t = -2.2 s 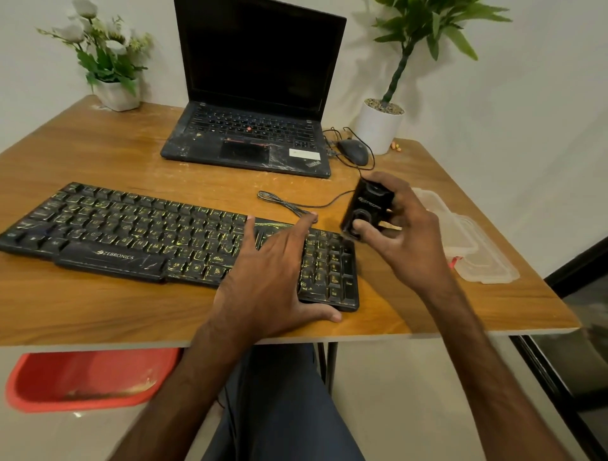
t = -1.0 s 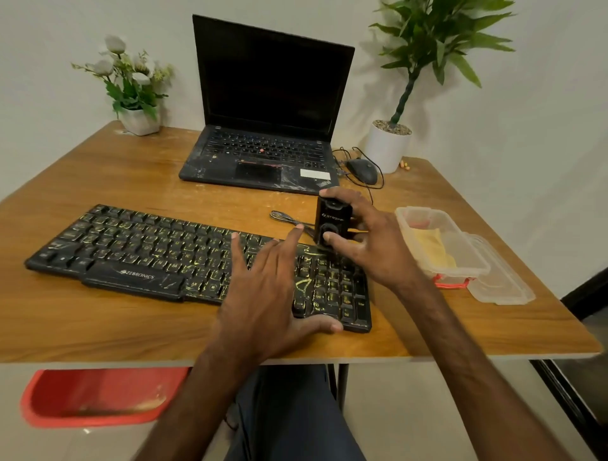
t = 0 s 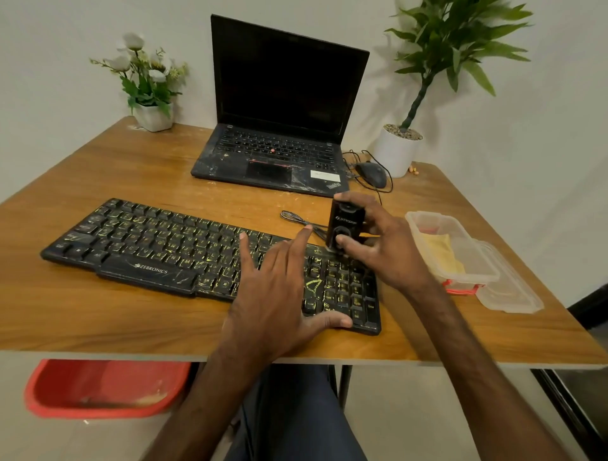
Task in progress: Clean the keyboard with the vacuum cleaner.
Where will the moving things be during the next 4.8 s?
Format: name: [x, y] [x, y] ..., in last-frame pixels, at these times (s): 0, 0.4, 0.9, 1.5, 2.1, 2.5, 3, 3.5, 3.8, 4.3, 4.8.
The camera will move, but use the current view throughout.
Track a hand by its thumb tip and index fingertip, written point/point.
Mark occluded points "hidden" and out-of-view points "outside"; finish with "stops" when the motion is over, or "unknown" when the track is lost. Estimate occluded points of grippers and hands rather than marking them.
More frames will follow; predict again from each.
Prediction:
small black handheld vacuum cleaner: [345, 225] [335, 231] [340, 233] [348, 232] [316, 225] [331, 226] [307, 214] [292, 213] [291, 215] [295, 212] [306, 210]
left hand: [352, 314]/[301, 232] [348, 306]/[297, 231] [347, 301]/[296, 233] [346, 300]/[295, 233] [339, 282]/[291, 231] [317, 257]/[257, 227] stops
right hand: [338, 239]/[340, 195] [332, 245]/[334, 201] [335, 247]/[337, 204] [343, 244]/[342, 200] [311, 238]/[311, 194] [325, 239]/[324, 196] [302, 227]/[305, 184] [287, 223]/[282, 181] [286, 227]/[284, 185] [287, 228]/[290, 183] [299, 218]/[308, 195]

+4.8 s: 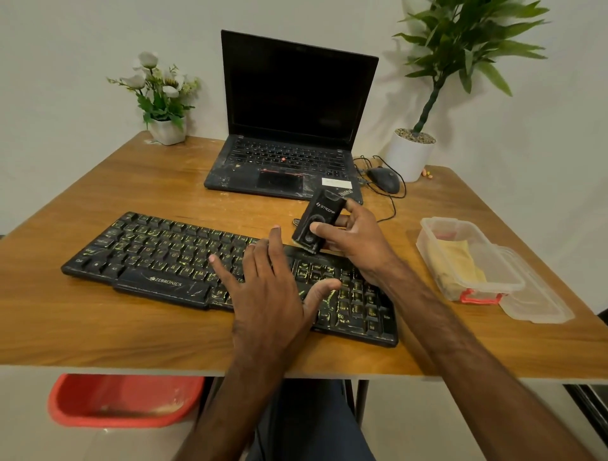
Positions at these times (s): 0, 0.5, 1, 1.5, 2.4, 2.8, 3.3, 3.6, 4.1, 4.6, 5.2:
small black handheld vacuum cleaner: [318, 220] [318, 228] [310, 226] [300, 229] [314, 229] [355, 237] [318, 219] [335, 222] [382, 227] [383, 243] [373, 261]
right hand: [311, 228]/[321, 204] [313, 246]/[318, 203] [304, 244]/[307, 202] [293, 244]/[300, 204] [302, 245]/[309, 207] [342, 255]/[344, 215] [310, 232]/[320, 197] [325, 238]/[333, 201] [370, 242]/[377, 206] [372, 256]/[380, 222] [363, 280]/[364, 241]

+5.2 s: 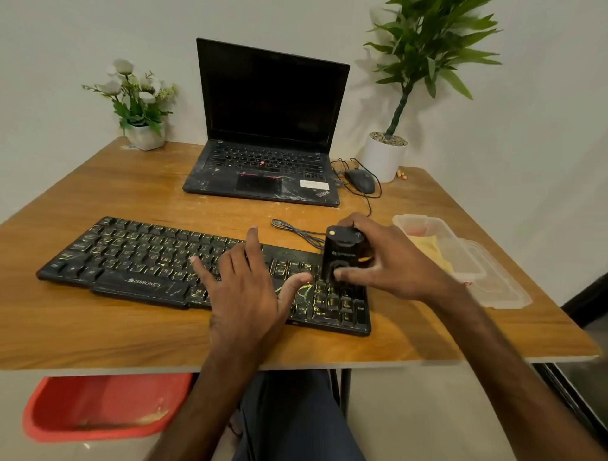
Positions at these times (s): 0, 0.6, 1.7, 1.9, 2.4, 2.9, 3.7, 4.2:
small black handheld vacuum cleaner: [344, 256] [348, 255] [337, 267] [340, 260] [333, 254] [330, 238] [323, 286] [352, 295]
left hand: [305, 264]/[250, 238] [306, 264]/[250, 241] [307, 265]/[250, 239] [305, 265]/[250, 239] [298, 260]/[251, 239] [299, 260]/[252, 238] [286, 258]/[250, 236] [285, 261]/[250, 235]
right hand: [336, 274]/[335, 237] [337, 276]/[342, 238] [328, 286]/[330, 246] [329, 278]/[333, 240] [325, 274]/[327, 236] [321, 258]/[325, 220] [319, 306]/[316, 260] [341, 319]/[342, 266]

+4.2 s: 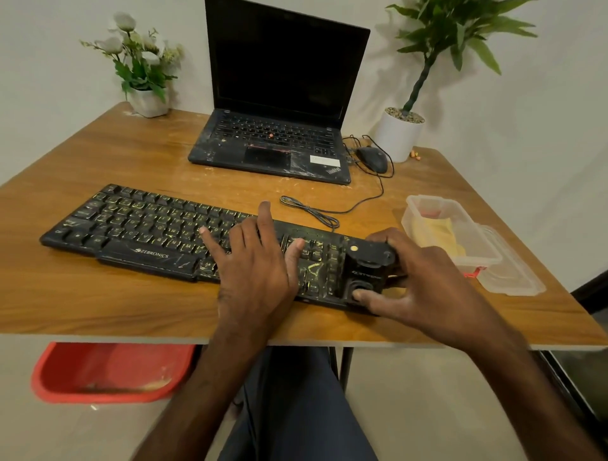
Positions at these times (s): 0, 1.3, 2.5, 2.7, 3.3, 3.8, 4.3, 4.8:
small black handheld vacuum cleaner: [366, 274] [345, 225] [360, 210] [357, 209] [312, 195] [309, 202] [359, 213] [356, 258]
left hand: [295, 237]/[258, 209] [297, 236]/[259, 210] [296, 237]/[259, 211] [301, 236]/[260, 211] [319, 243]/[261, 213] stops
right hand: [352, 298]/[356, 244] [335, 247]/[340, 207] [349, 230]/[358, 194] [344, 227]/[353, 189] [304, 211]/[310, 175] [301, 218]/[310, 179] [342, 227]/[353, 189] [347, 279]/[353, 234]

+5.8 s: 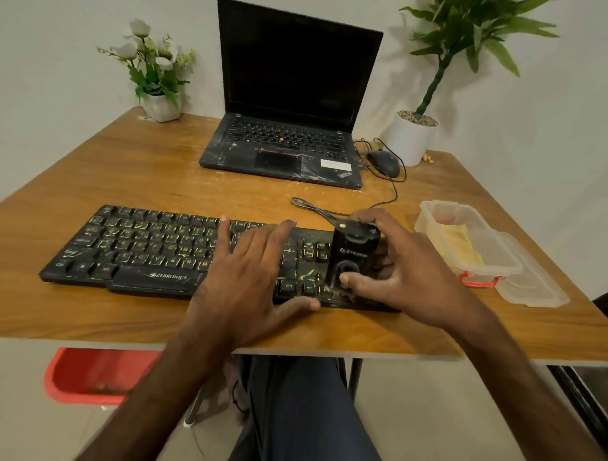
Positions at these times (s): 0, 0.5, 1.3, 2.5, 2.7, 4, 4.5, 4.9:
small black handheld vacuum cleaner: [351, 256] [362, 244] [350, 264] [328, 253] [331, 262] [338, 272] [344, 273] [353, 271]
right hand: [341, 280]/[346, 223] [349, 265]/[348, 207] [343, 282]/[342, 222] [323, 270]/[307, 214] [327, 278]/[307, 223] [331, 292]/[319, 231] [337, 295]/[317, 234] [345, 291]/[333, 226]

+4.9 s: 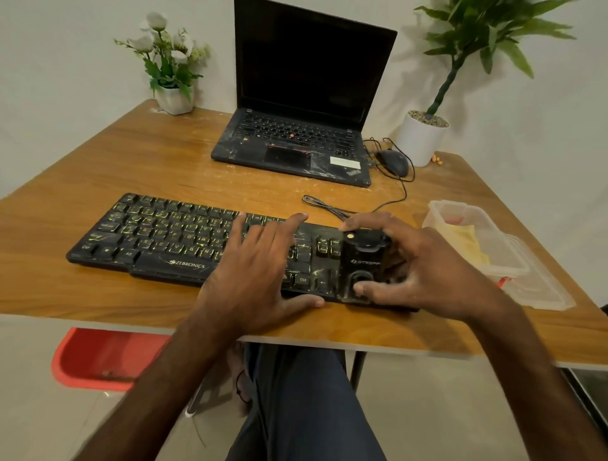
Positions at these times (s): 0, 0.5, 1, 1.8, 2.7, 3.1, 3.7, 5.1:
small black handheld vacuum cleaner: [363, 264] [337, 251] [338, 253] [365, 248] [359, 240] [354, 263] [367, 216] [346, 217]
right hand: [354, 284]/[345, 219] [331, 268]/[323, 208] [332, 269]/[327, 209] [355, 271]/[357, 208] [348, 261]/[351, 201] [346, 281]/[345, 220] [357, 236]/[360, 181] [338, 235]/[333, 179]

